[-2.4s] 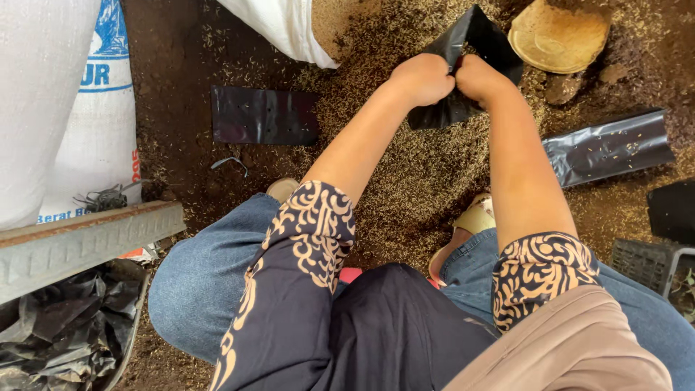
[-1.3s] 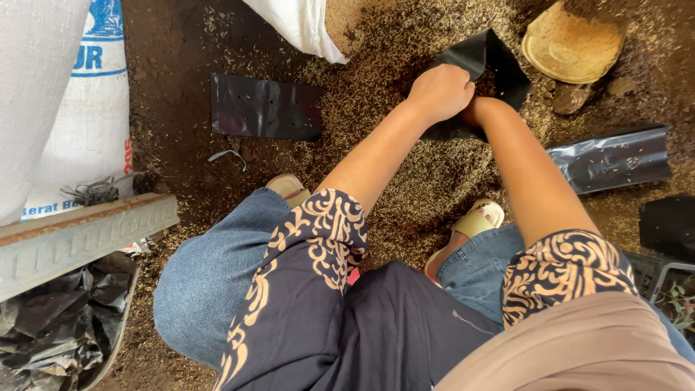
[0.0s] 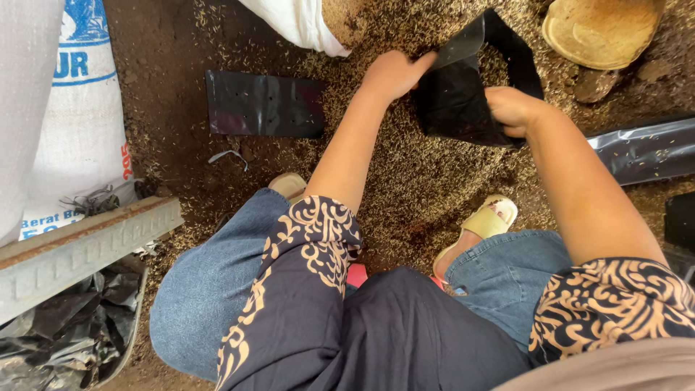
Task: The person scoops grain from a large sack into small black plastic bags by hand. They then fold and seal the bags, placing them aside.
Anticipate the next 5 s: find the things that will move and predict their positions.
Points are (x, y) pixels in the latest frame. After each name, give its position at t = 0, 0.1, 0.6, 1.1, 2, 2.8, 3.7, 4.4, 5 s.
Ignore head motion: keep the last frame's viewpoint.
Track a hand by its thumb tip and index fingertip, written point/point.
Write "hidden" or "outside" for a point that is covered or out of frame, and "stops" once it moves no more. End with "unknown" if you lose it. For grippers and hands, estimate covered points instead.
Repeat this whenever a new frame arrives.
black plastic planting bag: (476, 81) (484, 75) (489, 78) (510, 75) (507, 84) (492, 99) (495, 85) (504, 95) (489, 94)
left hand: (430, 65)/(412, 85) (465, 70)/(429, 96) (472, 87)/(463, 99) (498, 14)/outside (461, 83)/(461, 51) (492, 120)/(496, 119) (466, 51)/(463, 50) (474, 72)/(460, 55) (426, 85)/(432, 86)
right hand: (466, 94)/(456, 104) (457, 101)/(451, 108) (459, 100)/(455, 106) (529, 82)/(550, 74) (481, 93)/(476, 92) (475, 125)/(472, 100) (449, 99)/(444, 87) (506, 66)/(493, 48) (504, 46)/(506, 46)

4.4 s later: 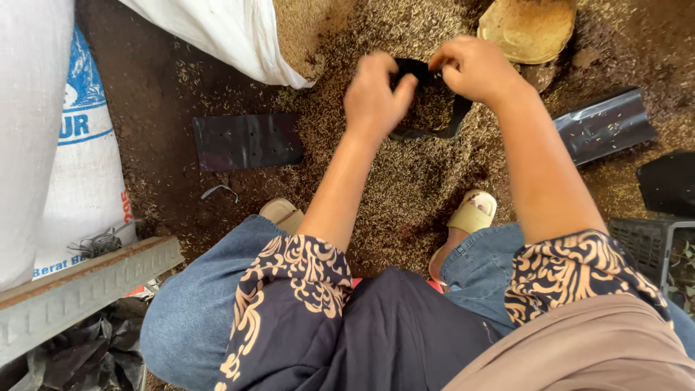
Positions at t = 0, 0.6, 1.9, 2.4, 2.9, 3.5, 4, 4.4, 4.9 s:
left hand: (414, 85)/(399, 73) (373, 103)/(380, 103) (368, 95)/(362, 102) (348, 147)/(325, 146) (361, 149)/(347, 149) (406, 37)/(422, 36) (382, 89)/(367, 74) (348, 108)/(341, 95) (362, 143)/(358, 137)
right hand: (442, 75)/(429, 62) (444, 58)/(447, 58) (408, 109)/(400, 89) (454, 129)/(454, 123) (379, 150)/(384, 149) (445, 44)/(466, 19) (413, 92)/(405, 81) (391, 106)/(373, 99) (375, 144)/(374, 144)

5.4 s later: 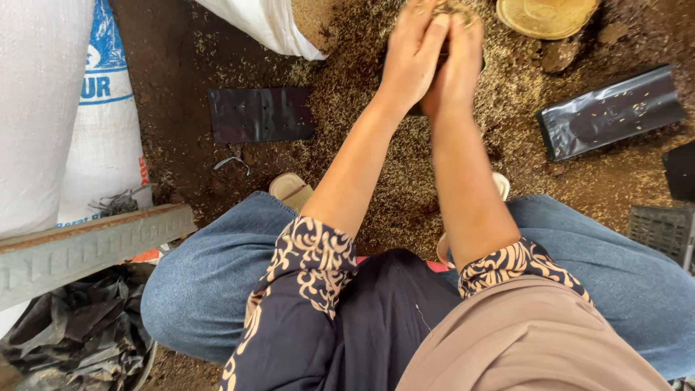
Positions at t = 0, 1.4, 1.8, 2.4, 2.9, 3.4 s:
black plastic planting bag: (432, 67) (433, 48) (426, 59) (434, 53) (427, 56) (426, 70)
left hand: (433, 24)/outside (401, 73)/(397, 78) (401, 72)/(395, 80) (405, 78)/(391, 84) (381, 41)/(377, 44) (392, 88)/(381, 90)
right hand: (450, 27)/(448, 14) (432, 75)/(430, 59) (431, 44)/(428, 33) (423, 84)/(410, 74) (472, 42)/(481, 51) (462, 37)/(470, 33)

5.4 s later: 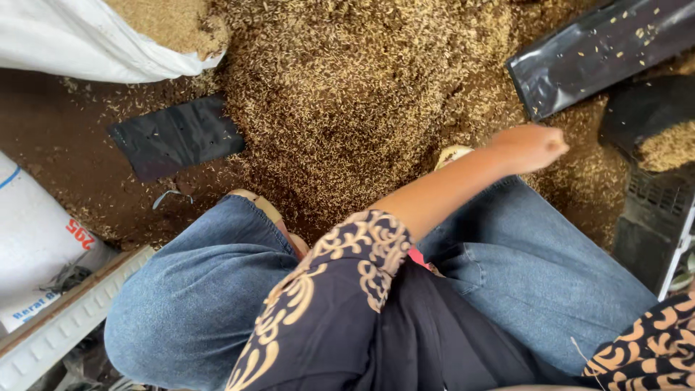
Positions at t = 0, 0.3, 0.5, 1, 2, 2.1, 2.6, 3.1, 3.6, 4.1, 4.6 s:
black plastic planting bag: (177, 137) (177, 137) (177, 137) (184, 165) (243, 157) (252, 163) (272, 169) (273, 165) (283, 152) stops
left hand: (564, 147)/(553, 152) (456, 134)/(457, 138) (393, 120)/(397, 116) (252, 172)/(232, 145) (282, 123)/(283, 126) (285, 131)/(287, 124) (298, 139)/(300, 129) (294, 130)/(298, 120) (279, 118)/(284, 111) (269, 122)/(270, 120) (239, 124)/(257, 123)

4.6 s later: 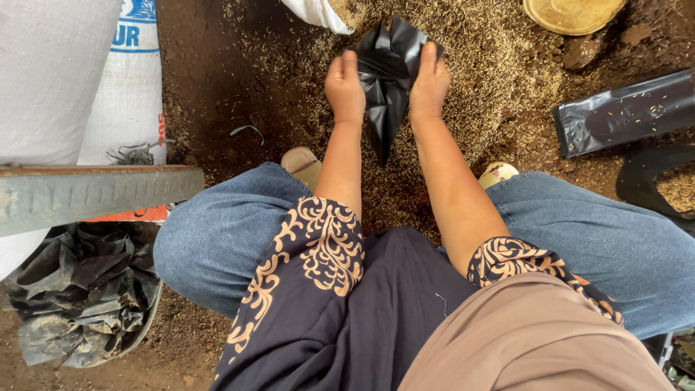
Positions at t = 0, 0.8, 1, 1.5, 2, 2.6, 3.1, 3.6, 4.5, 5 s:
black plastic planting bag: (388, 71) (283, 30) (300, 25) (409, 36) (424, 50) (400, 53) (404, 71) (446, 77) (474, 66) (448, 60)
black plastic planting bag: (381, 141) (318, 103) (275, 99) stops
left hand: (343, 52)/(353, 61) (192, 25)/(202, 5) (241, 22)/(253, 12) (412, 98)/(416, 80) (410, 66)/(414, 33) (349, 37)/(355, 32) (392, 53)/(386, 45) (429, 94)/(434, 76) (431, 60)/(424, 62) (386, 58)/(384, 62)
right hand: (439, 46)/(419, 61) (371, 39)/(360, 41) (374, 47)/(371, 51) (434, 40)/(433, 43) (421, 48)/(429, 34) (452, 63)/(459, 58) (446, 53)/(449, 46) (439, 58)/(432, 50) (461, 36)/(445, 29) (470, 20)/(448, 14)

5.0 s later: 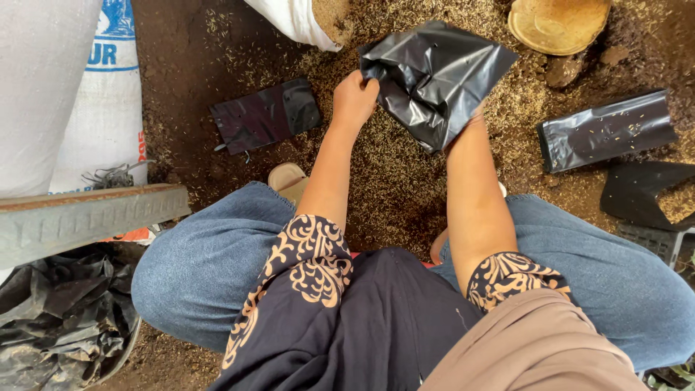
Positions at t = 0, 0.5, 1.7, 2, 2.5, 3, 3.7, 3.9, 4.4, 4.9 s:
black plastic planting bag: (437, 81) (416, 87) (390, 75) (404, 73) (398, 80) (374, 75) (399, 91) (402, 82) (432, 95) (421, 75)
left hand: (375, 77)/(372, 81) (364, 62)/(357, 63) (338, 65)/(336, 76) (346, 78)/(332, 60) (337, 95)/(337, 80) (336, 61)/(333, 68) (348, 69)/(336, 56) (351, 71)/(348, 67) (386, 88)/(371, 70) (379, 66)/(382, 37)
right hand: (459, 45)/(436, 39) (437, 46)/(409, 45) (421, 66)/(409, 68) (421, 71)/(417, 65) (455, 58)/(440, 56) (376, 116)/(370, 96) (465, 59)/(438, 62) (447, 66)/(428, 61) (417, 56)/(401, 72) (430, 83)/(419, 83)

